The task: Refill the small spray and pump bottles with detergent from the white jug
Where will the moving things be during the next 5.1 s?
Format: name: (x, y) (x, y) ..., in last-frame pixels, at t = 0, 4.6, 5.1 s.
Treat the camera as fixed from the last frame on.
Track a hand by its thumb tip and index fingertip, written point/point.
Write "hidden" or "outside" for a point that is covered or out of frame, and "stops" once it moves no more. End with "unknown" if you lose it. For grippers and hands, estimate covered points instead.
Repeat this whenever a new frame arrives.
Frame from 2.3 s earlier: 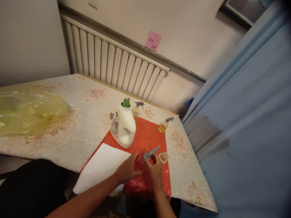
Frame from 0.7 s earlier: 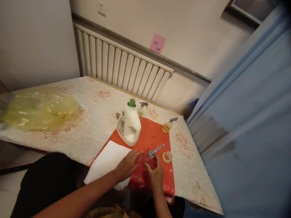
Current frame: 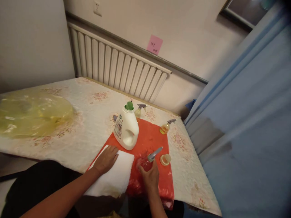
pink spray bottle with gray trigger: (145, 163) (156, 123) (156, 123)

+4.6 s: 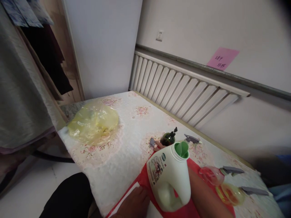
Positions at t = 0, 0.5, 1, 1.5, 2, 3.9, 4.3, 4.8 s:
ribbed clear yellow bottle: hidden hidden (195, 170) outside outside outside outside outside
gray spray head with dip tube: hidden hidden (185, 136) (238, 199) outside outside outside outside
left hand: (147, 204)/(150, 203) (146, 204)/(151, 201) (144, 203)/(151, 201) (149, 209)/(154, 208) outside outside outside outside

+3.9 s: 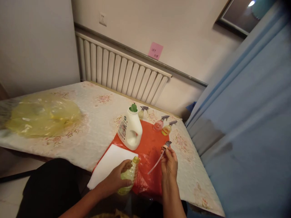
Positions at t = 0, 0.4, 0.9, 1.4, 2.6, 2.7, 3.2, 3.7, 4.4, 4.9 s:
ribbed clear yellow bottle: (129, 177) (128, 178) (133, 179) (135, 180) (119, 173) (119, 171) (119, 164) (127, 156) (121, 149) (118, 148)
gray spray head with dip tube: (166, 146) (163, 146) (173, 142) (166, 144) (147, 146) (147, 145) hidden hidden hidden (137, 144)
white detergent jug with green spout: (130, 128) (130, 128) (130, 128) (130, 128) (130, 128) (130, 128) (129, 129) (128, 128) (126, 123) (127, 114)
left hand: (133, 183)/(132, 161) (131, 184)/(132, 162) (132, 190)/(136, 166) (135, 191)/(139, 167) (121, 179)/(123, 157) (120, 178)/(122, 156) (123, 170)/(124, 151) (126, 165)/(135, 146) (121, 151)/(128, 141) (120, 149)/(127, 140)
right hand: (166, 149)/(168, 149) (163, 149)/(165, 149) (171, 145)/(173, 146) (162, 149)/(163, 149) (148, 149)/(147, 152) (148, 149)/(147, 153) (135, 138)/(138, 133) (134, 134)/(136, 136) (133, 128)/(136, 130) (134, 117)/(137, 119)

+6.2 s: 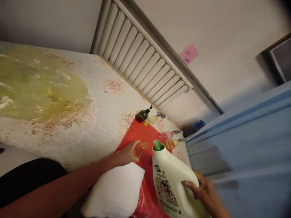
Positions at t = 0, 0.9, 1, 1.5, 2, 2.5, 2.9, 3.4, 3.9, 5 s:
white detergent jug with green spout: (176, 185) (177, 187) (178, 187) (181, 186) (183, 185) (184, 185) stops
right hand: (183, 180)/(185, 182) (183, 179)/(187, 183) (183, 178)/(187, 182) (184, 177)/(188, 179) (185, 175)/(188, 177) (186, 174)/(189, 176) stops

